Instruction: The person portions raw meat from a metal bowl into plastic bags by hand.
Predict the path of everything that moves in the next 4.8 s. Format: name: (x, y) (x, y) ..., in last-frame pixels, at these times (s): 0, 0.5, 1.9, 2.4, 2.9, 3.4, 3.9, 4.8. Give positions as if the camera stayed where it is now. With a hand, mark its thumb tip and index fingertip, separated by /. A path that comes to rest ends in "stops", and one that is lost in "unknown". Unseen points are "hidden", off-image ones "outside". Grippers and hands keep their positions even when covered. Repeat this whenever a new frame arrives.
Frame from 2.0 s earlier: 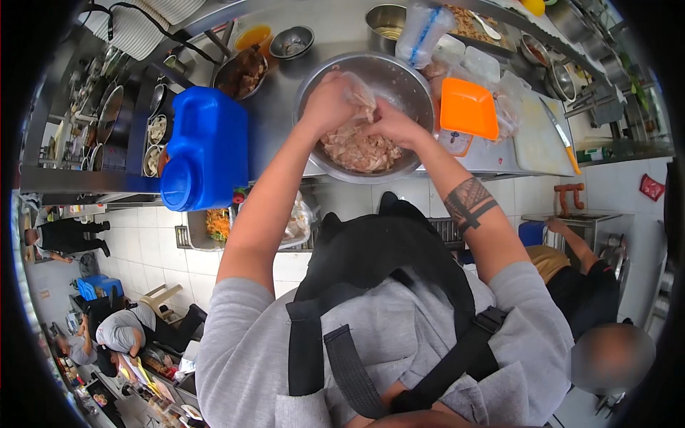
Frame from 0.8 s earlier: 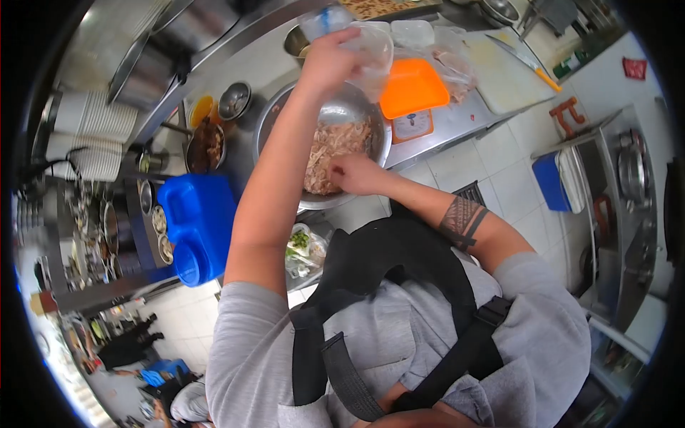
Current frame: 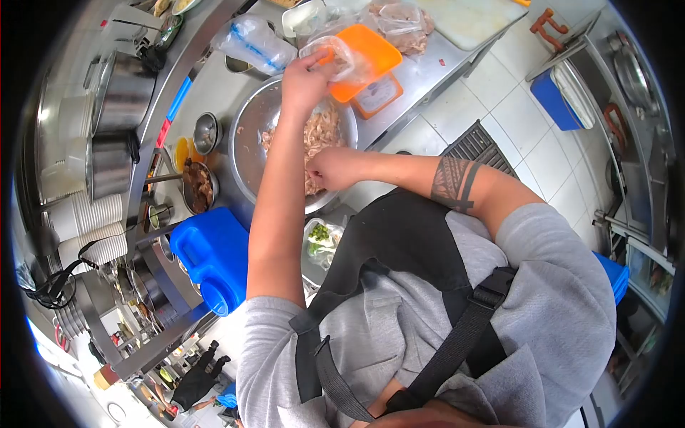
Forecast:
clear plastic bag: (340, 60) (330, 65) (318, 73) (321, 73) (325, 71) (324, 75) (302, 97) outside
left hand: (333, 69)/(326, 54) (303, 70)/(302, 57) (288, 90)/(286, 79) (308, 69)/(293, 59) (318, 74)/(298, 69) (297, 96)/(272, 81) (200, 153)/(183, 145) outside
right hand: (320, 178)/(324, 177) (315, 153)/(305, 151) (258, 49)/(254, 47) (310, 47)/(308, 43) (335, 65)/(341, 56) (324, 69)/(323, 56) (267, 82)/(263, 79) outside

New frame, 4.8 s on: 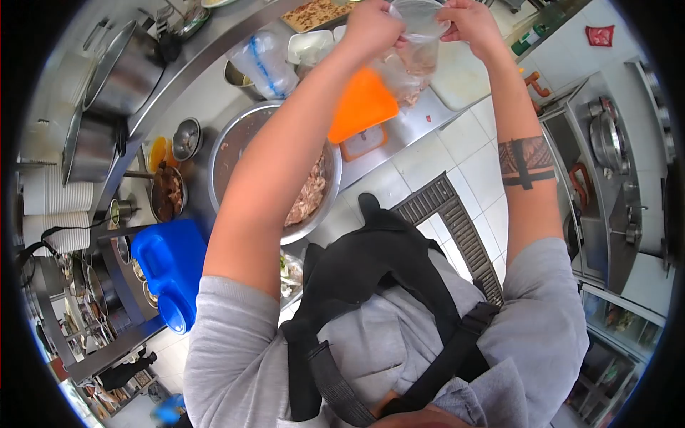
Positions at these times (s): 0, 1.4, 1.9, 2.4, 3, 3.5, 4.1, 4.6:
left hand: (406, 25)/(408, 16) (235, 41)/(220, 44) (248, 43)/(240, 40) (237, 42)/(223, 39) (231, 45)/(216, 43) (232, 44)/(226, 40) (199, 45)/(200, 37) (162, 89)/(162, 77)
right hand: (440, 14)/(442, 13) (324, 152)/(326, 155) (321, 173)/(321, 173) (319, 183)/(319, 183) (316, 188)/(319, 188) (311, 189)/(313, 187) (310, 192)/(311, 190) (305, 190)/(313, 191)

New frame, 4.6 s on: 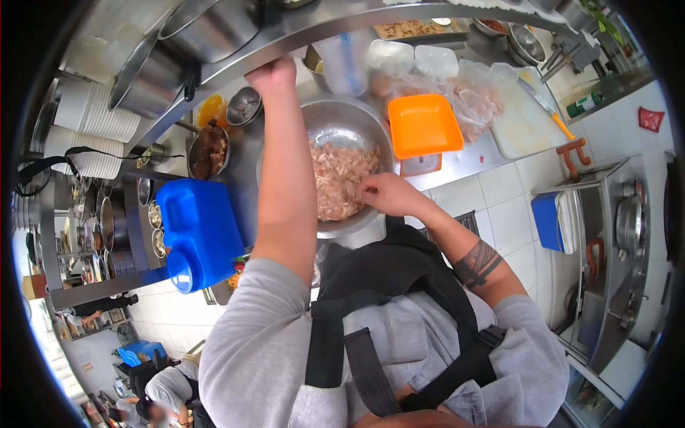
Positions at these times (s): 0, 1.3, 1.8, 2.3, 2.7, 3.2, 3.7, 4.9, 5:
clear plastic bag: hidden (284, 223) (243, 212) (250, 192) (302, 155) (310, 147) (305, 161) (289, 176) (289, 172)
handful of raw meat: hidden hidden (291, 174) (320, 162) (307, 136) hidden hidden hidden hidden
left hand: (244, 49)/(247, 37) (273, 224)/(272, 223) (241, 236)/(230, 214) (245, 217)/(237, 193) (291, 177)/(292, 149) (315, 172)/(311, 145) (305, 168)/(295, 136) (284, 172)/(276, 138) (283, 169)/(274, 134)
right hand: (360, 194)/(366, 197) (292, 237)/(294, 235) (294, 187)/(294, 172) (321, 162)/(311, 153) (314, 125)/(290, 121) (326, 165)/(332, 164) (317, 172)/(313, 168) (297, 158)/(287, 156) (306, 149)/(294, 143)

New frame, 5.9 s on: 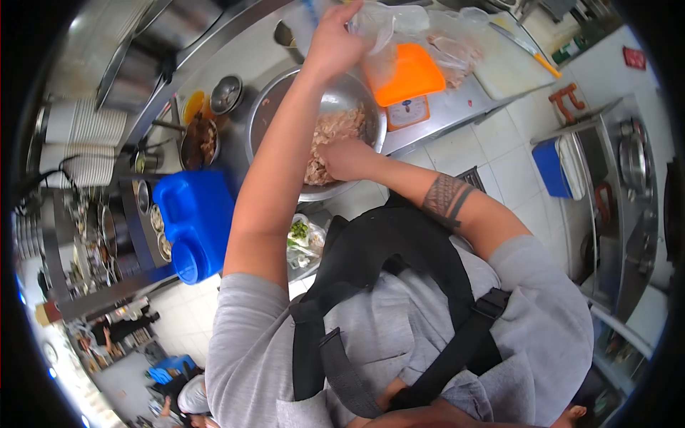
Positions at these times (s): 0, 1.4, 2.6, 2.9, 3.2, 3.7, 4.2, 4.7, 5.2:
clear plastic bag: (376, 45) (387, 69) (409, 52) (488, 38) (499, 56) stops
left hand: (364, 36)/(357, 4) (364, 63)/(363, 55) (412, 31)/(413, 18) (466, 10)/outside (373, 52)/(374, 49) (375, 106)/(373, 105) (290, 29)/(271, 24) outside (209, 76)/(213, 66)
right hand: (334, 165)/(330, 159) (340, 144)/(333, 140) (432, 29)/(427, 19) (510, 9)/(509, 8) (509, 37)/(508, 31) (384, 112)/(381, 104) (337, 152)/(335, 150) (343, 167)/(341, 165) (318, 127)/(313, 120)

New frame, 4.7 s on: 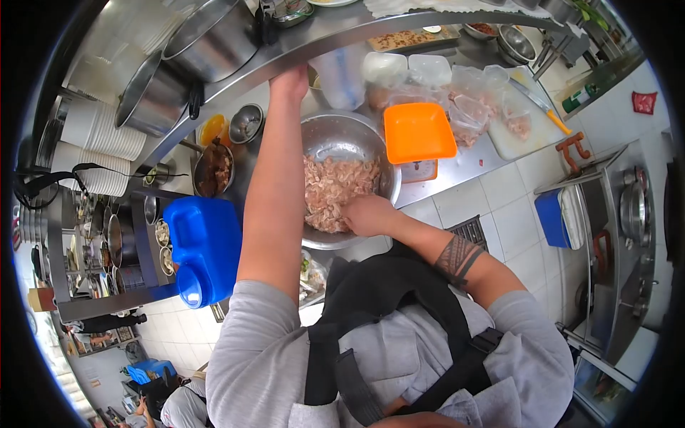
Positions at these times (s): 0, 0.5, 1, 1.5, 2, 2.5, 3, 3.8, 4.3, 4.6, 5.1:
clear plastic bag: hidden (270, 106) (271, 189) (308, 218) (311, 218) (286, 215) (276, 209) (302, 177) (307, 164) (298, 175) (298, 179)
left hand: (288, 39)/(290, 34) (234, 109)/(239, 99) (287, 209)/(274, 188) (294, 215)/(305, 210) (307, 235)/(302, 214) (270, 235)/(271, 217) (280, 227)/(268, 211) (299, 191)/(292, 171) (335, 190)/(324, 165) (305, 180)/(286, 156) (298, 189)/(289, 156)
right hand: (355, 220)/(353, 217) (337, 182)/(333, 173) (300, 199)/(291, 192) (310, 203)/(309, 203) (328, 199)/(330, 195) (305, 205)/(305, 199) (312, 213)/(310, 204) (319, 156)/(307, 141) (333, 171)/(331, 168) (332, 160)/(329, 154) (342, 177)/(336, 175)

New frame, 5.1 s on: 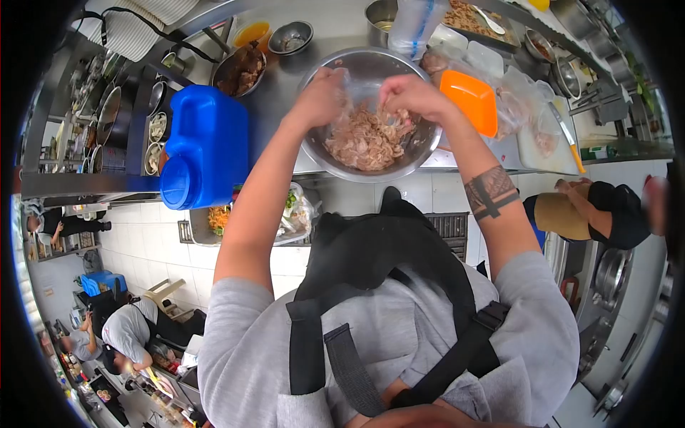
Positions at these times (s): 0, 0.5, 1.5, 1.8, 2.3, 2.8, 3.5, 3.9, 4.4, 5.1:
clear plastic bag: (342, 96) (369, 117) (382, 88) (386, 97) (392, 82) (479, 82) (484, 100) (488, 84) (489, 102) (468, 100)
left hand: (339, 106)/(341, 72) (369, 110)/(370, 86) (380, 107)/(381, 70) (384, 113)/(388, 79) (368, 76)/(376, 50) (462, 75)/(470, 52) (472, 94)/(482, 79) (467, 94)/(478, 81) (361, 103)/(366, 82) (404, 108)/(414, 91)
right hand: (390, 110)/(385, 106) (378, 104)/(368, 103) (382, 103)/(386, 99) (386, 96)/(391, 98) (423, 51)/(424, 45) (383, 161)/(371, 148) (380, 161)/(374, 157) (473, 100)/(474, 102) (499, 53)/(502, 45) (469, 95)/(474, 102)

